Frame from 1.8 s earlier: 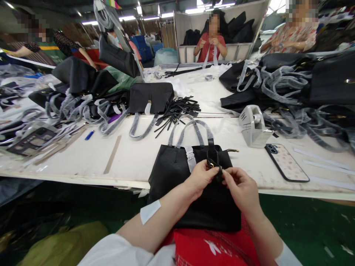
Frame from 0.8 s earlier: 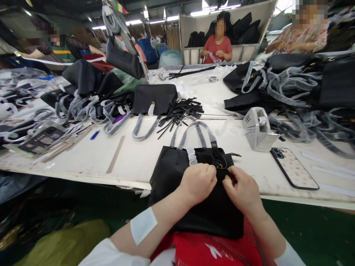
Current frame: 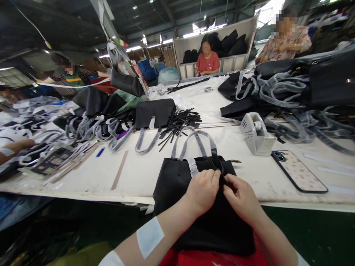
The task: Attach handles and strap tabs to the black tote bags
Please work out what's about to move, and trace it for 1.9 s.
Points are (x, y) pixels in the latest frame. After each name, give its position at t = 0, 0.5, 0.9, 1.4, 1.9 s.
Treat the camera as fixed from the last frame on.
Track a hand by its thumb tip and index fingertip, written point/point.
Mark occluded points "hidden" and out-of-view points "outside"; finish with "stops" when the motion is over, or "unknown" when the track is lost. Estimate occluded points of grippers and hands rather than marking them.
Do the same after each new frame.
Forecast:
black tote bag with wrapped handles: (202, 205) (202, 205) (202, 205) (200, 202) (194, 186)
black strap tab with gold buckle: (221, 171) (216, 186) (219, 190) (218, 179) (213, 186)
left hand: (216, 181)/(220, 172) (206, 165)/(206, 165) (218, 167)/(217, 173) (217, 157)/(218, 164) (214, 159)/(216, 161)
right hand: (225, 187)/(230, 192) (226, 205)/(226, 209) (224, 205)/(221, 207) (217, 186)/(218, 198) (229, 190)/(228, 196)

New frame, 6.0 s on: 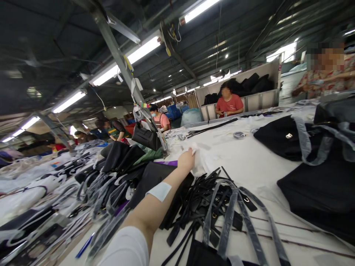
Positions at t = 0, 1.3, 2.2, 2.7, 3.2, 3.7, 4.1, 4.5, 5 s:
bunch of white wrapping strips: (204, 159) outside outside outside outside stops
left hand: (194, 154)/(192, 153) outside outside unknown

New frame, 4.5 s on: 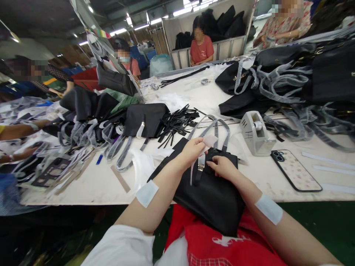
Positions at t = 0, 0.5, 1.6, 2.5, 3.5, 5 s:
black tote bag with wrapped handles: (202, 185) (202, 188) (200, 188) (199, 189) (200, 192) (198, 190)
single white wrapping strip: (201, 150) (194, 179) (193, 181) (192, 185) (190, 192) (190, 184)
left hand: (207, 146)/(210, 148) (208, 168)/(202, 173) (209, 170)/(202, 177) (212, 168)/(211, 172) (214, 169)/(210, 175) (205, 158)/(205, 165)
right hand: (205, 164)/(211, 167) (226, 155)/(225, 155) (216, 159)/(218, 164) (211, 160)/(213, 167) (210, 159)/(213, 166) (209, 159)/(207, 157)

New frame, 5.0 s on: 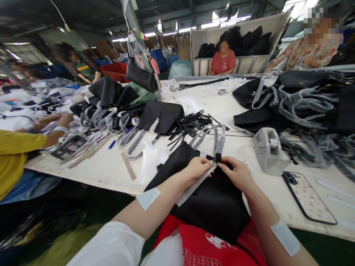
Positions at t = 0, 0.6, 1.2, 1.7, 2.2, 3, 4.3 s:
black tote bag with wrapped handles: (202, 192) (200, 196) (200, 195) (199, 192) (201, 192) (198, 184) (201, 190)
black strap tab with gold buckle: (217, 163) (213, 167) (214, 169) (215, 168) (214, 166) stops
single white wrapping strip: (197, 184) (192, 191) (195, 190) (198, 189) (193, 190) (194, 186) (191, 191)
left hand: (216, 162)/(214, 169) (210, 164)/(210, 168) (212, 171)/(209, 172) (212, 167)/(212, 175) stops
right hand: (220, 164)/(218, 162) (212, 167)/(211, 174) (212, 168)/(213, 176) (216, 170)/(214, 177) (219, 167)/(218, 173) (287, 159)/(285, 162) (216, 165)/(215, 169)

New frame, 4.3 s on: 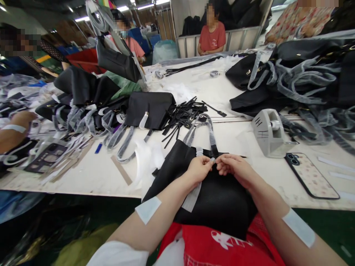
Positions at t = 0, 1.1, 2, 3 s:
single white wrapping strip: (195, 191) (200, 189) (204, 195) (201, 196)
right hand: (219, 159)/(218, 163) (214, 170)/(216, 172) (216, 163)/(217, 169) (215, 164)/(216, 171)

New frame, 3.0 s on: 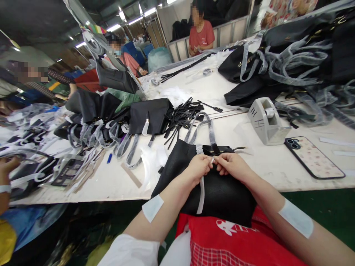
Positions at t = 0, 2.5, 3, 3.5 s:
bunch of white wrapping strips: (152, 163) hidden (170, 155) (166, 163)

